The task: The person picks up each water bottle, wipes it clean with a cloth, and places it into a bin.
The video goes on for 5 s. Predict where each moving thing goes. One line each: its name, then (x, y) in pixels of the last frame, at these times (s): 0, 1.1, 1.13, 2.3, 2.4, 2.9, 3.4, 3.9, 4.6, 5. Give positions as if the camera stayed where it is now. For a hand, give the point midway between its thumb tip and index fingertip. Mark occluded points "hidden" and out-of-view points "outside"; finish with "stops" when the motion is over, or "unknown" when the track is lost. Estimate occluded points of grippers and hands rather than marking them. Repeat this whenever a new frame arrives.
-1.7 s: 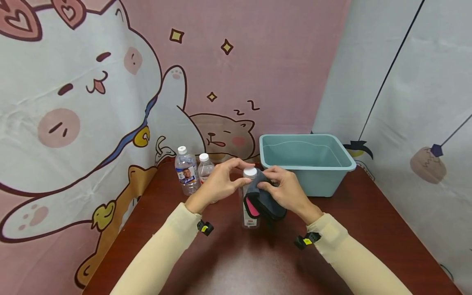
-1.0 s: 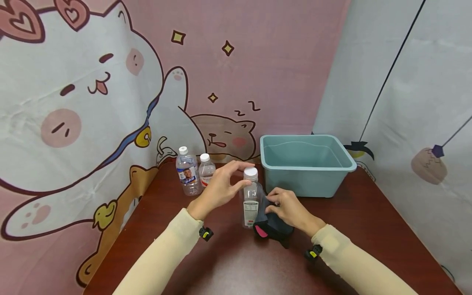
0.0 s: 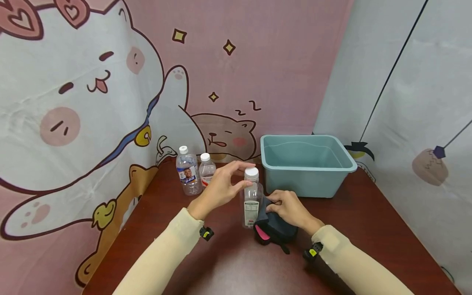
dark gray and pink cloth: (274, 223) (265, 199) (265, 199) (273, 214) (273, 219) (275, 230) (276, 229) (273, 221) (269, 203) (263, 200)
right hand: (269, 205) (264, 179) (264, 179) (270, 199) (270, 202) (269, 215) (269, 211) (270, 200) (266, 185) (263, 182)

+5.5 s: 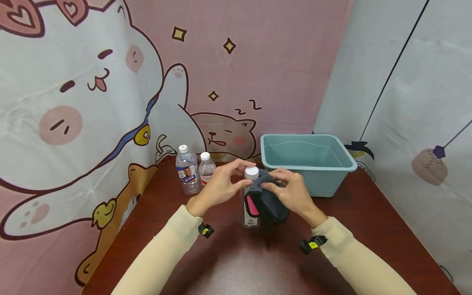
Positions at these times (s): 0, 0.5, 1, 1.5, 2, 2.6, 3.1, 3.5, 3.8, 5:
dark gray and pink cloth: (265, 199) (280, 192) (283, 190) (281, 191) (268, 196) (264, 198) (270, 202) (272, 215) (275, 223) (273, 214)
right hand: (267, 182) (282, 178) (289, 176) (285, 178) (268, 177) (262, 181) (268, 188) (267, 201) (267, 207) (269, 196)

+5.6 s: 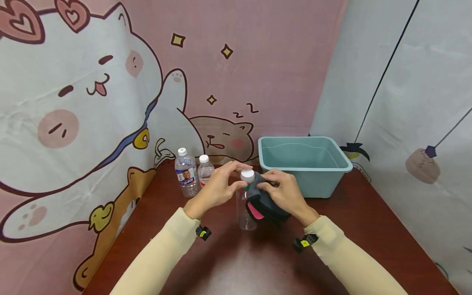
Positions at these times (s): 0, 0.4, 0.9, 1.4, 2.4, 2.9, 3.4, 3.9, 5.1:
dark gray and pink cloth: (265, 202) (262, 199) (266, 203) (270, 217) (272, 232) (271, 226) (268, 205) (262, 199) (270, 220)
right hand: (262, 182) (260, 179) (263, 187) (267, 200) (266, 217) (266, 204) (264, 187) (260, 179) (266, 203)

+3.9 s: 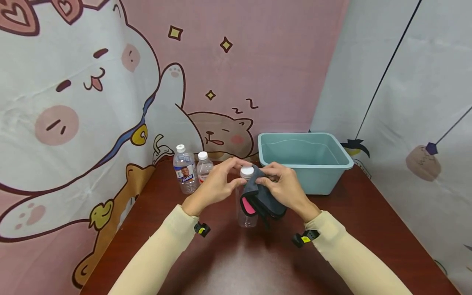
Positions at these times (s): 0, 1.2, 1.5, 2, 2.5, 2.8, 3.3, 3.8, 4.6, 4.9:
dark gray and pink cloth: (262, 197) (270, 218) (271, 226) (272, 230) (272, 225) (269, 209) (262, 196) (267, 198) (281, 195) (282, 196)
right hand: (261, 177) (266, 200) (266, 210) (267, 217) (265, 203) (265, 191) (260, 177) (267, 179) (283, 178) (283, 180)

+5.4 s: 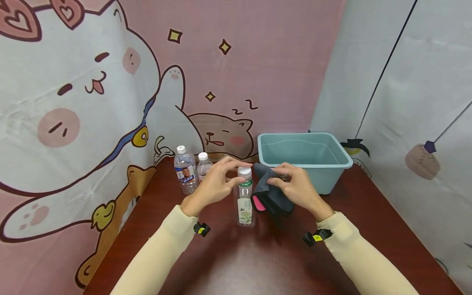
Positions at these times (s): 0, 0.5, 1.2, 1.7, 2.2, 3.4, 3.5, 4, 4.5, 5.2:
dark gray and pink cloth: (271, 193) (256, 194) (263, 204) (268, 222) (269, 227) (260, 195) (260, 195) (260, 195) (263, 201) (268, 220)
right hand: (270, 177) (255, 177) (261, 191) (263, 213) (263, 217) (255, 179) (255, 178) (256, 180) (259, 187) (264, 211)

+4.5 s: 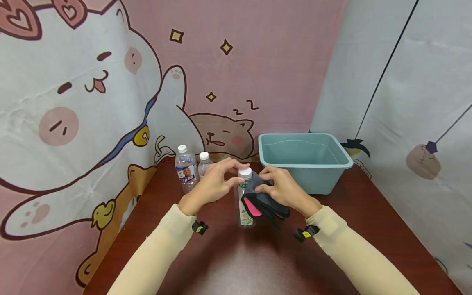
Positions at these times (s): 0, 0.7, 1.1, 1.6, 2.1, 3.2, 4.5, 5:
clear bottle with green and white label: (246, 200) (246, 199) (246, 200) (246, 199) (246, 200) (246, 177) (275, 129) (274, 139)
dark gray and pink cloth: (264, 201) (269, 220) (272, 228) (272, 228) (272, 229) (283, 217) (292, 211) (292, 209)
left hand: (252, 175) (252, 175) (251, 175) (252, 175) (252, 175) (249, 143) (281, 103) (284, 117)
right hand: (260, 187) (265, 210) (266, 218) (264, 217) (263, 215) (279, 204) (288, 198) (289, 198)

